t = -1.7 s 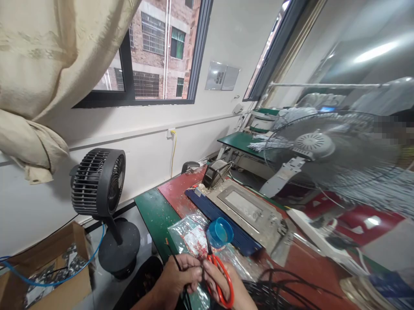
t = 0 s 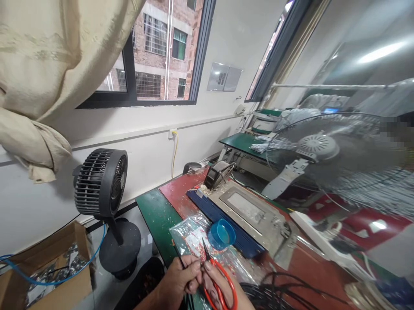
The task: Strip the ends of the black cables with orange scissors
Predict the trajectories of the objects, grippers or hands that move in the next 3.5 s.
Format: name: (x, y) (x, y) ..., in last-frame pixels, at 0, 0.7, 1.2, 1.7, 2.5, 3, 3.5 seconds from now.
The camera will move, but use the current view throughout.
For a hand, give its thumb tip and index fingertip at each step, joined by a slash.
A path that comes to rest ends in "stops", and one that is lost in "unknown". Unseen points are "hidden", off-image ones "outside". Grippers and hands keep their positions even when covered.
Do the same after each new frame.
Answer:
orange-handled scissors: (214, 271) (216, 274) (214, 274) (215, 278) (214, 271) (227, 269) (240, 267)
black cable: (182, 264) (184, 264) (184, 266) (183, 266) (182, 267) (178, 276) (170, 262)
black cable: hidden hidden hidden hidden hidden (188, 275) (232, 281)
left hand: (201, 261)/(199, 276) (202, 266)/(200, 281) (202, 268)/(200, 284) (201, 270)/(200, 284) (201, 270)/(201, 280) (188, 252)/(189, 259) (186, 254)/(185, 265)
right hand: (205, 261)/(205, 288) (207, 263)/(209, 290) (208, 264)/(211, 295) (205, 266)/(209, 293) (206, 259)/(205, 282) unknown

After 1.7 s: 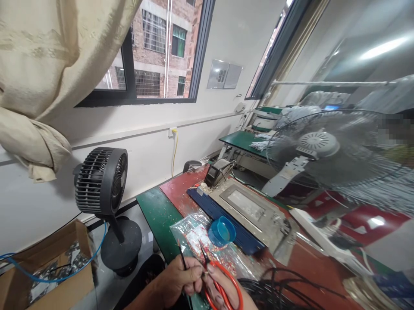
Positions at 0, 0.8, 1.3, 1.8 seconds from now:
orange-handled scissors: (215, 274) (215, 267) (227, 265) (240, 263)
black cable: (184, 263) (183, 263) (179, 273) (171, 259)
black cable: hidden hidden (189, 272) (233, 277)
left hand: (202, 266)/(201, 280) (202, 266)/(202, 276) (189, 250)/(190, 256) (187, 251)/(186, 262)
right hand: (206, 263)/(209, 289) (206, 256)/(206, 278) unknown

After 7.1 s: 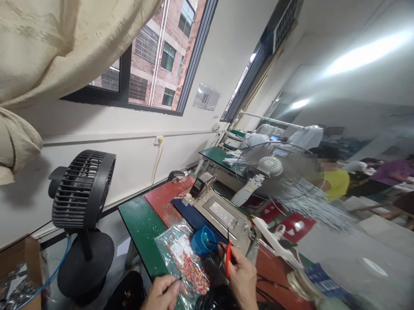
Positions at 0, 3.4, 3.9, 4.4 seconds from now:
orange-handled scissors: (228, 256) hidden hidden (214, 273)
black cable: (172, 285) (172, 262) stops
black cable: (220, 256) (184, 259) stops
left hand: (180, 281)/(181, 297) (193, 258)/(190, 261) (189, 258)/(188, 256) (190, 261)/(189, 262)

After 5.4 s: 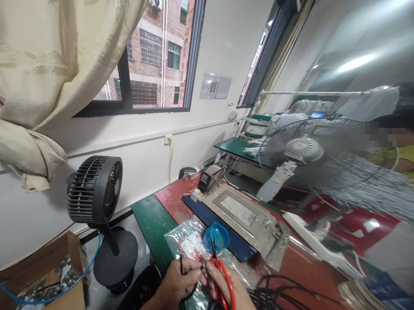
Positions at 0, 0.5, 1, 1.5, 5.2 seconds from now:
orange-handled scissors: (219, 270) (219, 270) (218, 271) (212, 275) (198, 278)
black cable: (182, 266) (182, 268) (181, 267) (173, 265) (180, 257)
left hand: (200, 271)/(205, 281) (202, 271)/(203, 280) (202, 272)/(205, 279) (195, 265)/(197, 263) (184, 255)/(184, 263)
right hand: (206, 262)/(209, 284) (210, 259)/(208, 284) (207, 265)/(206, 283) (195, 277)/(196, 281) (187, 280)/(195, 297)

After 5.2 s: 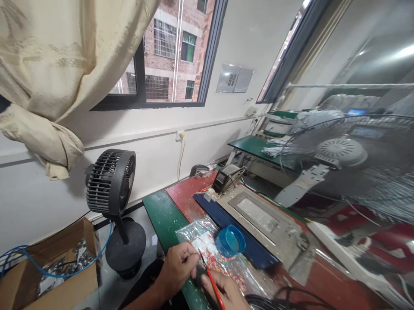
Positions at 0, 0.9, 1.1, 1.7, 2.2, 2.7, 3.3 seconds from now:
orange-handled scissors: (212, 279) (225, 274) (223, 275) stops
black cable: (193, 256) (201, 267) stops
left hand: (197, 254)/(197, 262) (209, 270)/(207, 271) (210, 269)/(207, 276) (210, 269)/(209, 277) (205, 262)/(204, 275) (208, 265)/(205, 280) (207, 265)/(206, 277)
right hand: (200, 280)/(208, 297) (213, 258)/(211, 282) (210, 263)/(210, 284) (214, 263)/(214, 290) (207, 264)/(208, 284) (212, 261)/(209, 287) (212, 260)/(212, 290)

